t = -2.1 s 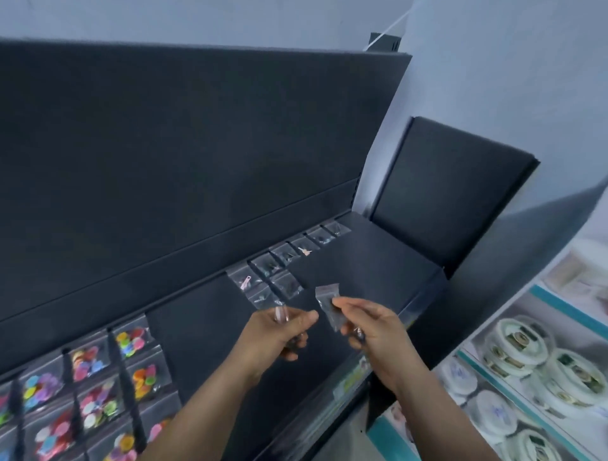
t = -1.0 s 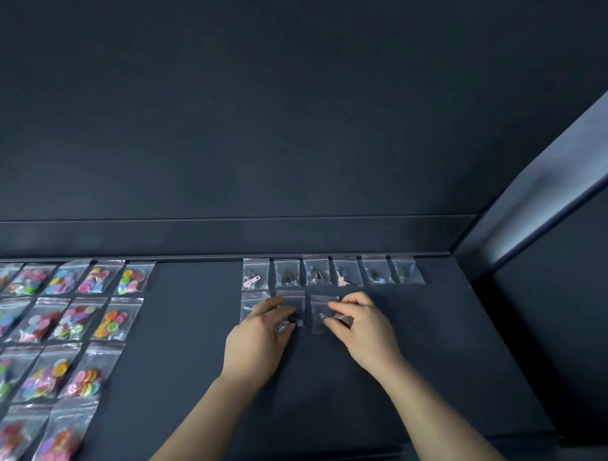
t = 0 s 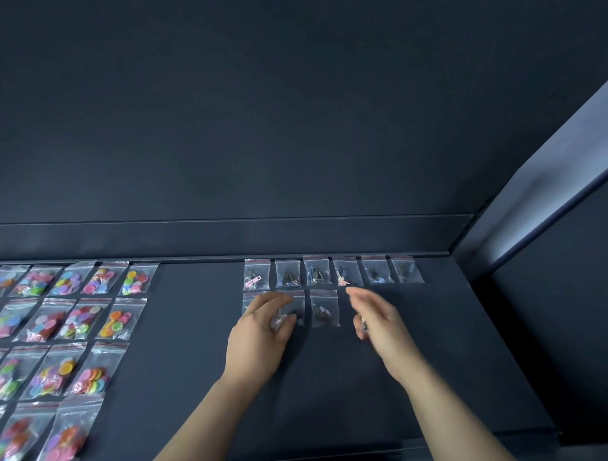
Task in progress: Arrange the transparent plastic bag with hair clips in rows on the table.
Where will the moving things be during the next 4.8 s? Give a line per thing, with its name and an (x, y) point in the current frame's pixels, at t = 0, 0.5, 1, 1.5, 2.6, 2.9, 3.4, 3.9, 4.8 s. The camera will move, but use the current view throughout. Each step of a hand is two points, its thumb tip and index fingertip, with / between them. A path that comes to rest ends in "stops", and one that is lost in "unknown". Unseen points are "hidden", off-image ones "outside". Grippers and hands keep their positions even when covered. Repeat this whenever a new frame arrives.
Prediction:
clear bag with dark hair clips: (364, 325) (367, 308) (371, 305) (363, 306) (358, 305) (369, 299) stops
clear bag with silver hair clips: hidden (330, 321) (319, 324) hidden (316, 327) (326, 306) (368, 308) (385, 316) (390, 304)
left hand: (292, 314)/(293, 300) (356, 318)/(356, 332) (332, 322)/(333, 312) (324, 321)/(331, 311) (324, 320)/(331, 308) (329, 290)/(334, 292) (376, 307)/(384, 301) (381, 311)/(379, 320) (359, 326)/(371, 302)
right hand: (354, 298)/(344, 291) (375, 301)/(368, 294) (376, 300)/(373, 291) (364, 310)/(359, 296) (360, 309)/(358, 294) (371, 306)/(365, 301) (382, 314)/(383, 312) (399, 315)/(394, 322) (395, 320)/(392, 303)

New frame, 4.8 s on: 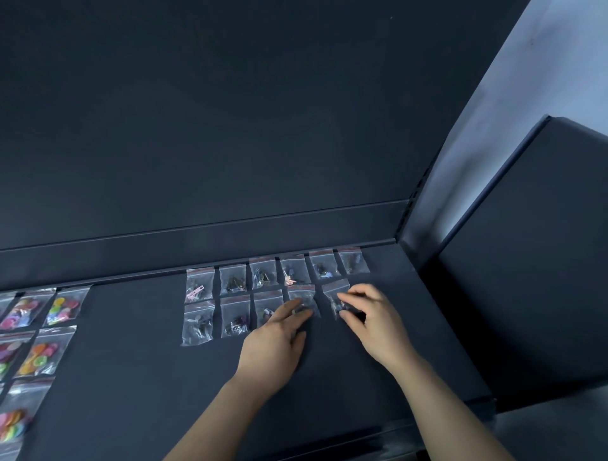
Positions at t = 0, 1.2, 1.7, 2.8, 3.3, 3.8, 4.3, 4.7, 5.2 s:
clear bag with dark hair clips: hidden (347, 301) (368, 296) hidden hidden hidden hidden hidden hidden
left hand: (302, 324)/(314, 298) (334, 306)/(331, 303) (330, 310)/(336, 303) (246, 303)/(251, 298) outside unknown
right hand: (342, 313)/(339, 296) (360, 295)/(358, 299) (376, 285)/(373, 276) (329, 281)/(322, 272) outside outside outside outside outside

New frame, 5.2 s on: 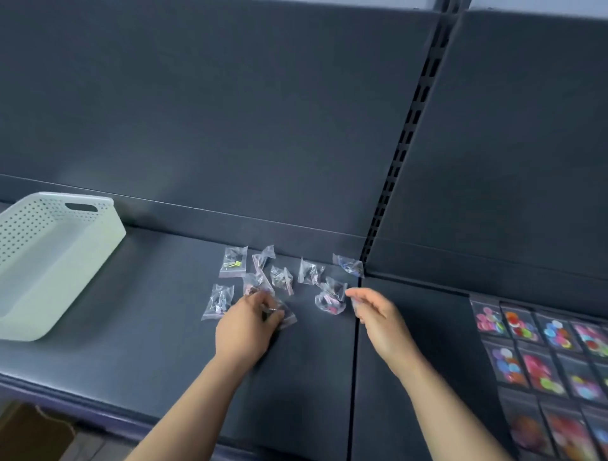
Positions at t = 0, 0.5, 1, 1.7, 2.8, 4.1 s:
clear bag with pink hair clips: (330, 300) (352, 304) outside outside outside outside
clear bag with metal hair clips: (373, 309) (393, 326) outside hidden outside outside
clear bag with grey hair clips: (271, 310) (291, 303) (511, 394) hidden hidden hidden
left hand: (282, 307)/(275, 308) (294, 295)/(282, 322) (521, 374)/(527, 396) outside outside outside
right hand: (353, 303)/(344, 293) (362, 311)/(358, 317) outside outside outside outside

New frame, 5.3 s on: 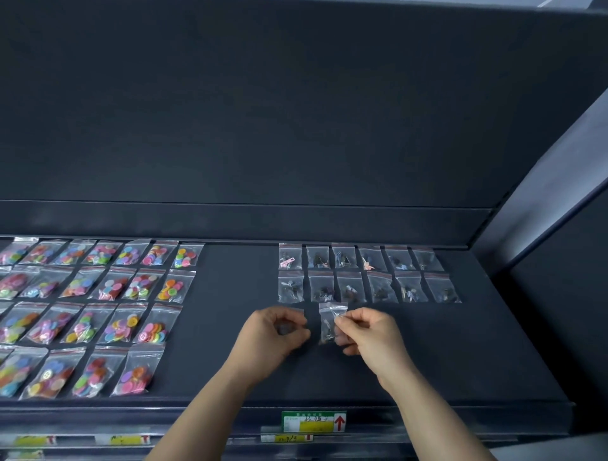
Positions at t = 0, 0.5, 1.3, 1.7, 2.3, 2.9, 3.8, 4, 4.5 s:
clear bag with grey hair clips: hidden hidden (275, 316) (325, 318) (347, 314) (363, 321) (354, 325) stops
clear bag with gold hair clips: hidden hidden hidden hidden (303, 373) (303, 331) hidden hidden (346, 326)
left hand: (309, 332)/(305, 326) (292, 332)/(291, 312) (276, 304)/(279, 292) (320, 312)/(326, 285) (342, 319)/(336, 324) (326, 327)/(328, 320) (326, 326)/(332, 314) (332, 324)/(330, 308) (337, 306)/(344, 273)
right hand: (337, 320)/(336, 322) (323, 332)/(324, 309) (331, 320)/(326, 307) (330, 308)/(332, 317) (363, 307)/(357, 313) (375, 316)/(372, 310) (359, 334)/(355, 315) (361, 331)/(357, 315) (351, 332)/(349, 328)

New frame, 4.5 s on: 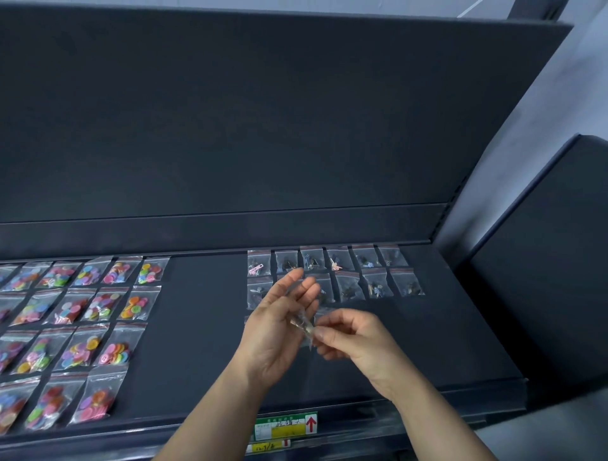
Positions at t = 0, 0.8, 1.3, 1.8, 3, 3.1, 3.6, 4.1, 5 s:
clear bag with gold hair clips: (306, 327) (326, 324) (336, 322) (358, 312) (361, 322) stops
left hand: (301, 308)/(307, 275) (311, 321)/(308, 302) (328, 327)/(329, 323) (324, 321)/(328, 316) (198, 327)/(198, 320) (140, 342)/(140, 335) outside outside outside
right hand: (314, 332)/(313, 329) (338, 323)/(342, 306) (359, 313)/(356, 311) (363, 311)/(364, 309) (307, 292)/(300, 283) (267, 291)/(259, 285) outside outside outside

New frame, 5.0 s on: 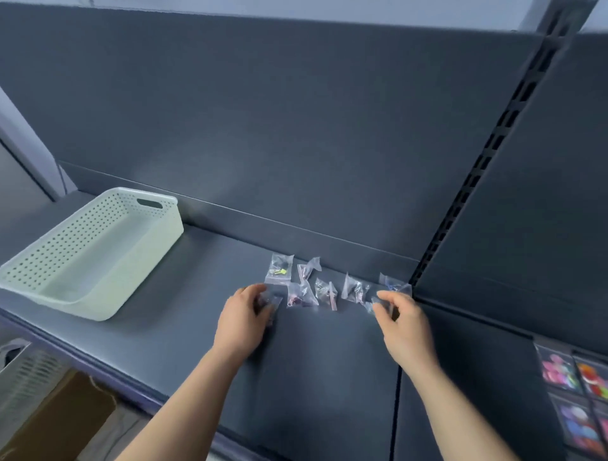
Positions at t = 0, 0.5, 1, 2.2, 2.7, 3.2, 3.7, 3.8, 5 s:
clear bag with pale hair clips: (326, 294) (326, 294) (356, 297) hidden hidden hidden hidden hidden outside
clear bag with small metal hair clips: (374, 304) (354, 290) hidden hidden hidden hidden hidden hidden hidden
bunch of clear hair clip bags: (267, 304) (293, 298) (287, 292) outside outside outside hidden hidden hidden
left hand: (270, 305)/(266, 290) (303, 298)/(294, 297) (291, 289)/(282, 304) outside unknown
right hand: (375, 305)/(375, 298) (346, 296)/(344, 290) (356, 304)/(357, 310) unknown

